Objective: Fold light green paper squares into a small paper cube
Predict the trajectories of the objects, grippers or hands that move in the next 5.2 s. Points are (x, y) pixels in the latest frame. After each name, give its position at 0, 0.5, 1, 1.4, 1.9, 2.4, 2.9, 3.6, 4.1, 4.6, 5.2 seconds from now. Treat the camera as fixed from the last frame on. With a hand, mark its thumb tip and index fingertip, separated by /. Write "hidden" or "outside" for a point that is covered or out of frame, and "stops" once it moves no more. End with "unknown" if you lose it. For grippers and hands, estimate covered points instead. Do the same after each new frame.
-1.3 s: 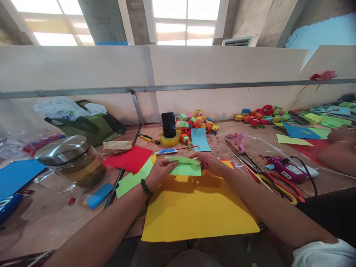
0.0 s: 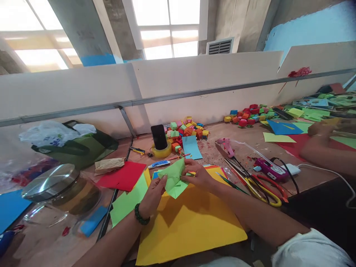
light green folded paper: (174, 177) (168, 171) (172, 158) (170, 157) (164, 140) (167, 171) (165, 173) (163, 171) (165, 170) (165, 172) (164, 178)
left hand: (169, 174)/(168, 184) (165, 160)/(159, 170) (161, 156)/(157, 153) (154, 149)/(156, 152) (155, 146)/(161, 144) (167, 168)/(164, 173) (163, 168)/(157, 173) (162, 163)/(163, 168) (162, 164)/(166, 161) (160, 167)/(160, 167) (164, 168)/(163, 167)
right hand: (181, 176)/(184, 177) (190, 150)/(188, 145) (169, 155)/(167, 151) (173, 156)/(174, 157) (167, 146)/(168, 143) (171, 157)/(172, 156) (170, 161)/(171, 161) (172, 158)/(168, 158) (171, 157)/(170, 157) (172, 156)/(167, 159) (167, 162)/(160, 153)

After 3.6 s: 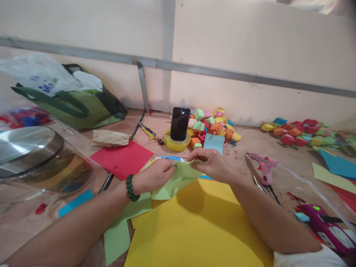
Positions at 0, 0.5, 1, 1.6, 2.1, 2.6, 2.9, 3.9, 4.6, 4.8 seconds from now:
light green folded paper: (177, 179) (180, 177) (179, 181) (177, 192) (183, 175) (180, 177) (180, 169) (178, 184) (179, 190) (180, 191)
left hand: (179, 167)/(179, 175) (178, 169)/(185, 165) (174, 170)/(173, 170) (180, 175)/(178, 172) (184, 160)/(184, 164) (177, 167)/(184, 170) (177, 162)/(180, 160) (174, 176)/(181, 175) (169, 177)/(167, 179) (166, 177)/(170, 178)
right hand: (194, 163)/(188, 162) (192, 162)/(190, 160) (195, 162)/(187, 162) (187, 170)/(180, 152) (194, 155)/(197, 153) (193, 168)/(187, 166) (193, 157)/(192, 154) (187, 169)/(184, 162) (187, 177)/(187, 179) (188, 179)/(185, 180)

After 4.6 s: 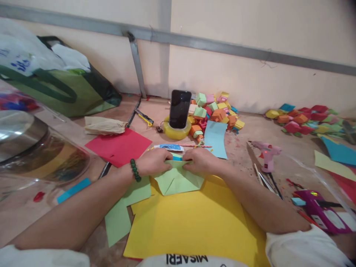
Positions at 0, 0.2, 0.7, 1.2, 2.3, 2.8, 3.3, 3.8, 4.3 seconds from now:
light green folded paper: (179, 178) (179, 179) (184, 182) (184, 181) (191, 155) (188, 158) (185, 156) (187, 157) (187, 154)
left hand: (168, 166)/(165, 168) (165, 166)/(169, 167) (170, 170)/(175, 173) (172, 173)/(177, 174) (170, 156)/(176, 161) (171, 158)/(177, 164) (167, 157)/(174, 162) (170, 155)/(173, 163) (161, 155)/(173, 161)
right hand: (187, 165)/(187, 168) (187, 167)/(184, 168) (203, 166)/(199, 165) (198, 163)/(187, 160) (206, 152)/(197, 153) (205, 151)/(195, 159) (200, 162)/(196, 165) (207, 153)/(192, 153) (207, 159)/(198, 164)

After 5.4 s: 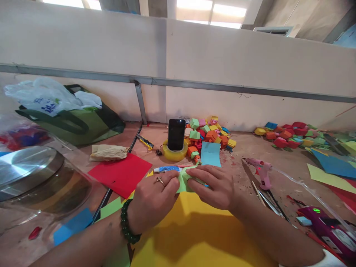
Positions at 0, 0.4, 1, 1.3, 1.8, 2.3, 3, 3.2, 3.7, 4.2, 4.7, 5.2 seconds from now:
light green folded paper: (185, 180) (188, 175) (183, 175) (184, 174) (183, 169) (189, 179) (178, 208) (179, 209) (179, 209) (179, 211) (177, 197) (181, 211)
left hand: (174, 182)/(177, 189) (175, 182)/(177, 186) (176, 181)/(177, 185) (178, 181)/(179, 185) (168, 172)/(170, 178) (173, 178)/(180, 180) (173, 186)/(180, 186) (173, 189)/(183, 184) (173, 192)/(178, 190) (177, 194)/(181, 193) (180, 195)/(182, 190) (179, 194)/(184, 188)
right hand: (195, 182)/(190, 185) (199, 178)/(189, 178) (185, 174)/(182, 175) (185, 174)/(183, 175) (190, 169)/(187, 163) (198, 171)/(189, 175) (192, 177)/(186, 182) (194, 174)/(184, 178) (191, 194)/(174, 175) (188, 189)/(174, 173) (192, 179)/(181, 158) (187, 185)/(187, 187)

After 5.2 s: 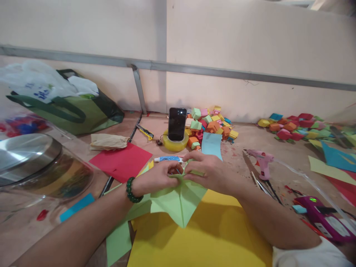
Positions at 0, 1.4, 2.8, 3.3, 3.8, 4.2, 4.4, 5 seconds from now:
light green folded paper: (180, 198) (188, 166) (196, 162) (190, 158) (189, 158) (184, 154) (186, 154) (188, 158)
left hand: (178, 182)/(183, 176) (164, 168)/(172, 175) (172, 176)/(175, 184) (170, 169)/(175, 176) (163, 160)/(168, 164) (158, 156)/(163, 161) (158, 156)/(164, 160) (164, 161)/(166, 162)
right hand: (186, 174)/(187, 176) (207, 158)/(194, 162) (200, 155)/(198, 136) (199, 157)/(194, 137) (201, 152)/(205, 154) (201, 152)/(207, 152) (203, 151)/(209, 150) (200, 151)/(204, 149)

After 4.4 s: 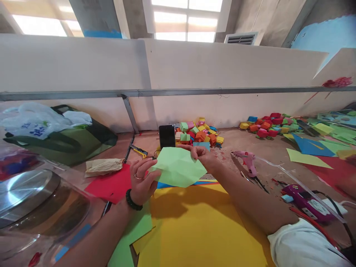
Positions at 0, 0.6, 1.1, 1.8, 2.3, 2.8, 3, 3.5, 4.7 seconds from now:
light green folded paper: (178, 166) (180, 169) (172, 173) (186, 210) (188, 215) (187, 214) (192, 212) (194, 215) (191, 211)
left hand: (154, 172)/(159, 175) (159, 176)/(161, 176) (165, 172)/(166, 173) (177, 198)/(175, 200) (172, 205)/(177, 205) (172, 219)/(176, 205) (184, 226)/(188, 208) (186, 229)/(192, 207) (177, 222)/(171, 213)
right hand: (191, 161)/(197, 159) (189, 161)/(193, 159) (202, 164)/(185, 148) (190, 196)/(190, 195) (198, 200)/(197, 200) (208, 204)/(206, 204) (209, 202)/(205, 203) (193, 199)/(195, 198) (208, 193)/(207, 192)

